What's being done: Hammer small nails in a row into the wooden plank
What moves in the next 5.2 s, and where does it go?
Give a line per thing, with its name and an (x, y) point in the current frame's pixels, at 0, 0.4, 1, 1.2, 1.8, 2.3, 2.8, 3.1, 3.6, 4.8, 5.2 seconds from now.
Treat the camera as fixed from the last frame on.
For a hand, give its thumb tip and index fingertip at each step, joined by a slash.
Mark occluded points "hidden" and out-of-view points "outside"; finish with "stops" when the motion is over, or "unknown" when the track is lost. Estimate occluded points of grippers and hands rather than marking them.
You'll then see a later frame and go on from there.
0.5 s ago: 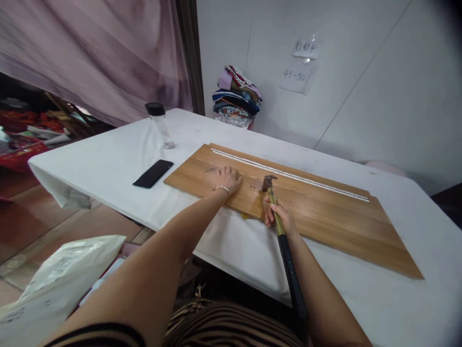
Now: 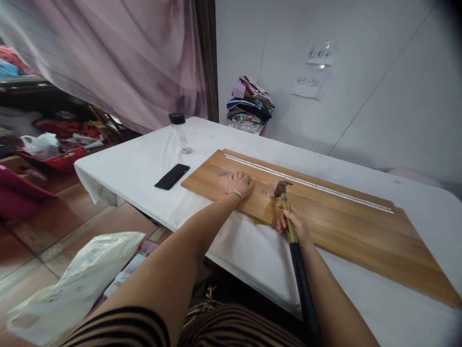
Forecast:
left hand: (252, 182)/(248, 180) (251, 181)/(248, 180) (252, 181)/(248, 179) (252, 181)/(248, 180) (251, 181)/(248, 180) (251, 181)/(248, 180) (246, 178)/(245, 175) (243, 174)/(245, 177) (244, 175)/(246, 180) (259, 175)/(257, 172) (259, 175)/(255, 171)

